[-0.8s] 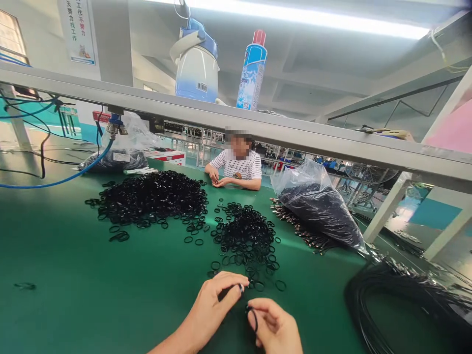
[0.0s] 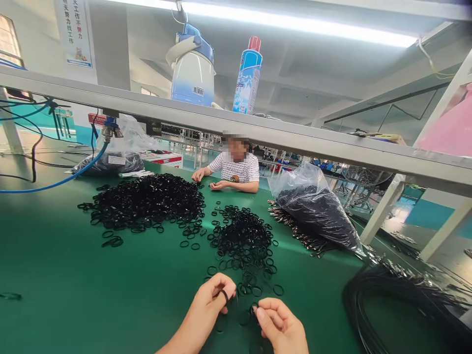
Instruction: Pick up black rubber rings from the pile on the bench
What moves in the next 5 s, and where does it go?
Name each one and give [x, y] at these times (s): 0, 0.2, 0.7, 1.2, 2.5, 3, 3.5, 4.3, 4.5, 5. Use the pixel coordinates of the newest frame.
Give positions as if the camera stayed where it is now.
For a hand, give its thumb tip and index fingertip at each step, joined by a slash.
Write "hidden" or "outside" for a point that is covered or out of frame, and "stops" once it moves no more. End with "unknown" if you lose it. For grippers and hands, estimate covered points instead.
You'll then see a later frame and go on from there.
black rubber ring: [225, 296] [230, 303] [237, 321] [235, 312] hidden hidden hidden hidden hidden hidden
black rubber ring: [254, 310] [253, 309] [256, 322] [276, 304] hidden hidden hidden hidden hidden hidden
black rubber ring: hidden hidden hidden hidden hidden hidden hidden outside [277, 337] [276, 314]
left hand: [237, 281]/[234, 295] [244, 291]/[241, 301] [253, 320]/[253, 304] [249, 307]/[244, 297] [232, 307]/[249, 315] [241, 324]/[254, 326] [224, 304]/[243, 306] [247, 350]/outside outside [230, 301]/[251, 298]
right hand: [258, 307]/[259, 308] [256, 308]/[257, 305] [252, 311]/[254, 309] [274, 300]/[269, 299] [284, 326]/[276, 327] [254, 316]/[253, 317] unknown

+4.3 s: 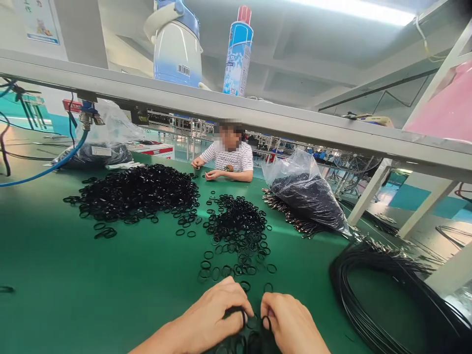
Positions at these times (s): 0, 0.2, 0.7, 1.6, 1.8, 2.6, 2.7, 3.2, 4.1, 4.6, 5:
black rubber ring: [266, 323] [268, 307] [268, 288] hidden hidden hidden hidden hidden hidden hidden hidden
black rubber ring: hidden hidden hidden [266, 299] [260, 299] [240, 280] [239, 290] [238, 297] hidden hidden hidden
black rubber ring: hidden hidden hidden hidden hidden hidden hidden hidden hidden [247, 298] [232, 281]
left hand: [242, 320]/[254, 324] [243, 332]/[247, 330] [225, 280]/[245, 277] [238, 282]/[244, 292] [244, 289]/[251, 296] [241, 275]/[239, 278] [242, 277]/[240, 274] [243, 280]/[237, 274] [232, 275]/[239, 278] [249, 297]/[250, 301] [234, 277]/[239, 282]
right hand: [279, 317]/[264, 322] [280, 304]/[268, 308] [244, 336]/[241, 330] [263, 292]/[258, 291] [258, 293]/[253, 293] [260, 287]/[250, 283] [251, 291]/[246, 291] [247, 293]/[245, 307] [269, 321]/[255, 319] [248, 293]/[247, 298] [264, 284]/[263, 280]

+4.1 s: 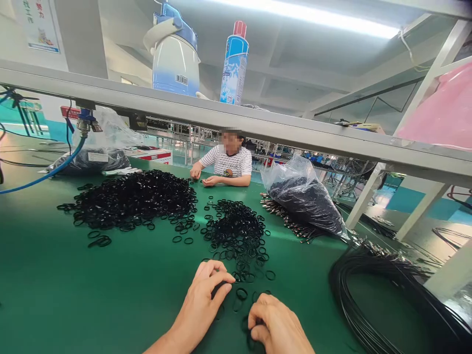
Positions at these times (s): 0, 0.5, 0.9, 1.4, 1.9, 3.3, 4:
black rubber ring: hidden [245, 308] [231, 289] hidden hidden hidden hidden
black rubber ring: hidden hidden [263, 288] [244, 297] [265, 285] hidden hidden
left hand: [230, 283]/[237, 286] [247, 307]/[249, 311] [233, 285]/[237, 291] [238, 295]/[242, 304] [231, 279]/[231, 289] [227, 287]/[237, 295] [236, 281]/[237, 289]
right hand: [269, 332]/[254, 330] [246, 303]/[246, 308] [263, 292]/[262, 288] [241, 302]/[244, 312] [265, 285]/[266, 301] outside [257, 294]/[253, 298]

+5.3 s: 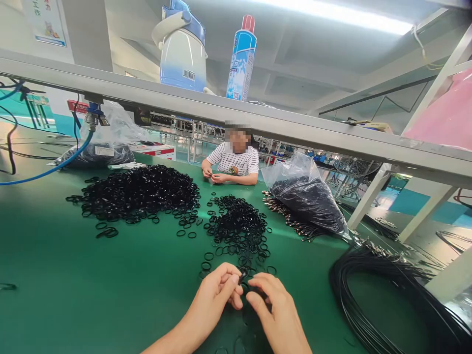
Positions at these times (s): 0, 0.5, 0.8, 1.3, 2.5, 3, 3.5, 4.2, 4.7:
black rubber ring: [246, 284] [264, 282] hidden hidden hidden hidden hidden hidden hidden
black rubber ring: hidden hidden hidden hidden [248, 308] [240, 298] [246, 298] [243, 295] [244, 298]
left hand: [242, 274]/[242, 282] [230, 268]/[232, 272] [249, 308]/[257, 316] unknown
right hand: [254, 292]/[248, 290] [267, 284]/[268, 296] [278, 277]/[277, 289] [278, 305]/[274, 303] [246, 300]/[249, 307] [239, 303]/[242, 313] [248, 293]/[248, 305] [248, 299]/[243, 301] [254, 298]/[249, 298]

